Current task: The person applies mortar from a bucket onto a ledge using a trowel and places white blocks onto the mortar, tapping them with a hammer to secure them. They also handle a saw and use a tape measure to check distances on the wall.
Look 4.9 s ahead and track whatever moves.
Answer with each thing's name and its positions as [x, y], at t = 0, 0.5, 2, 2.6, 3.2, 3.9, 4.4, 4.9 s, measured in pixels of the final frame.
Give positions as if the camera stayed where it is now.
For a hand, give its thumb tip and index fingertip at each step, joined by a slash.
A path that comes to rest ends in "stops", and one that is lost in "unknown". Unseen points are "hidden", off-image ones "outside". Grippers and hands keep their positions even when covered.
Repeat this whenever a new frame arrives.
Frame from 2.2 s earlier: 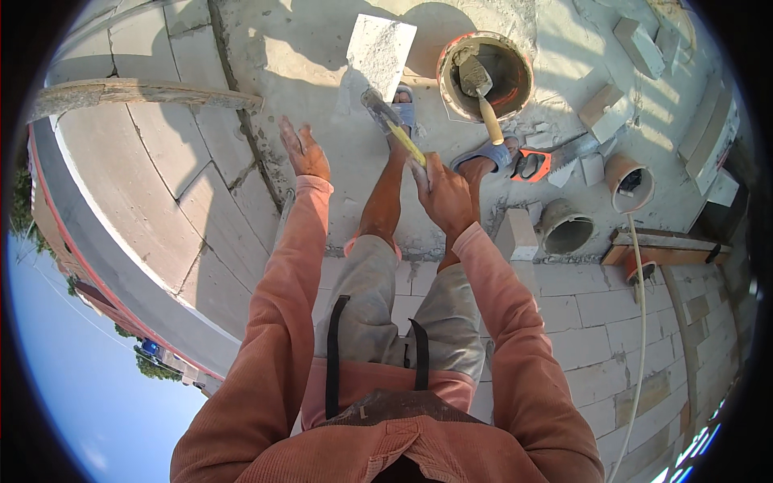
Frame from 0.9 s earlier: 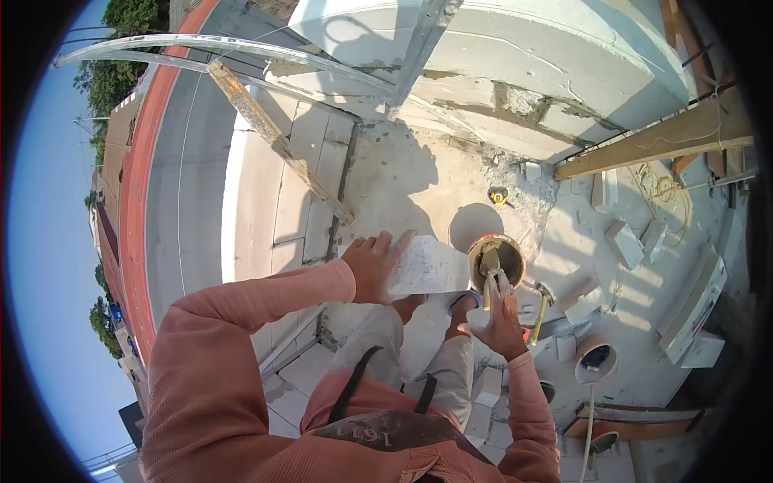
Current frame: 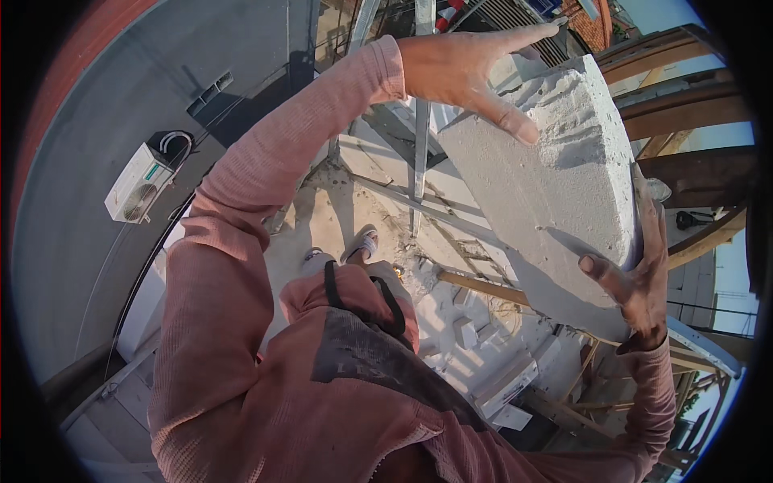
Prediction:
white block with a chipped end: [551, 193] [512, 106] [399, 87] [400, 94] [397, 102] [405, 109] [407, 115] [410, 116]
left hand: [509, 148]/[535, 47] [336, 163]/[348, 168] [377, 112]/[378, 120] [370, 113]/[377, 125] [369, 120]/[367, 137] [367, 122]/[370, 135] [364, 120]/[370, 134] [364, 125]/[377, 135]
right hand: [576, 259]/[627, 171] [537, 130]/[532, 75] [414, 117]/[418, 75] [400, 117]/[411, 76] [397, 123]/[409, 82] [411, 105]/[414, 93] [418, 105]/[416, 103] [422, 110]/[420, 111]

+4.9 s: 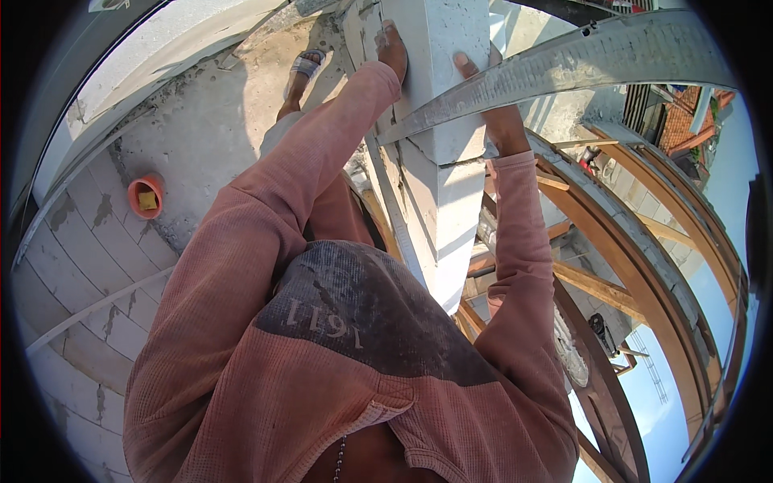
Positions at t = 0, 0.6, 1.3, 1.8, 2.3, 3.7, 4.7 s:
yellow-handled claw hammer: hidden hidden hidden [284, 245] [284, 245] [335, 263] [501, 81]
white block with a chipped end: [440, 66] [440, 55] [459, 78] stops
left hand: [383, 19]/[393, 37] [392, 26]/[398, 41] [361, 42]/[359, 53] [196, 164]/[188, 139] [181, 197]/[176, 151] [276, 88]/[287, 86] [378, 7]/[393, 17]
right hand: [467, 67]/[464, 61] [461, 59]/[480, 54] [519, 66]/[511, 68] [268, 216]/[274, 215] [248, 246]/[247, 248] [306, 282]/[295, 270] [493, 129]/[492, 140]

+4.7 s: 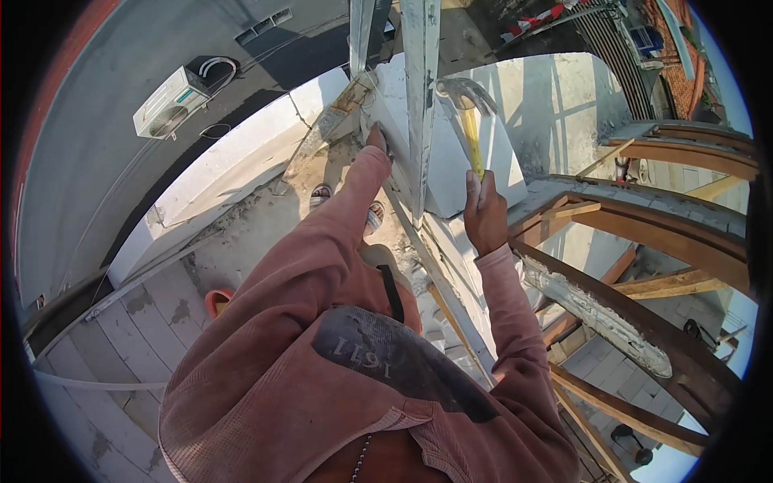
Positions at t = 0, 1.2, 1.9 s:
yellow-handled claw hammer: [471, 135] [467, 141] [472, 152]
left hand: [375, 118]/[391, 122] [385, 116]/[392, 129] [391, 125]/[399, 137]

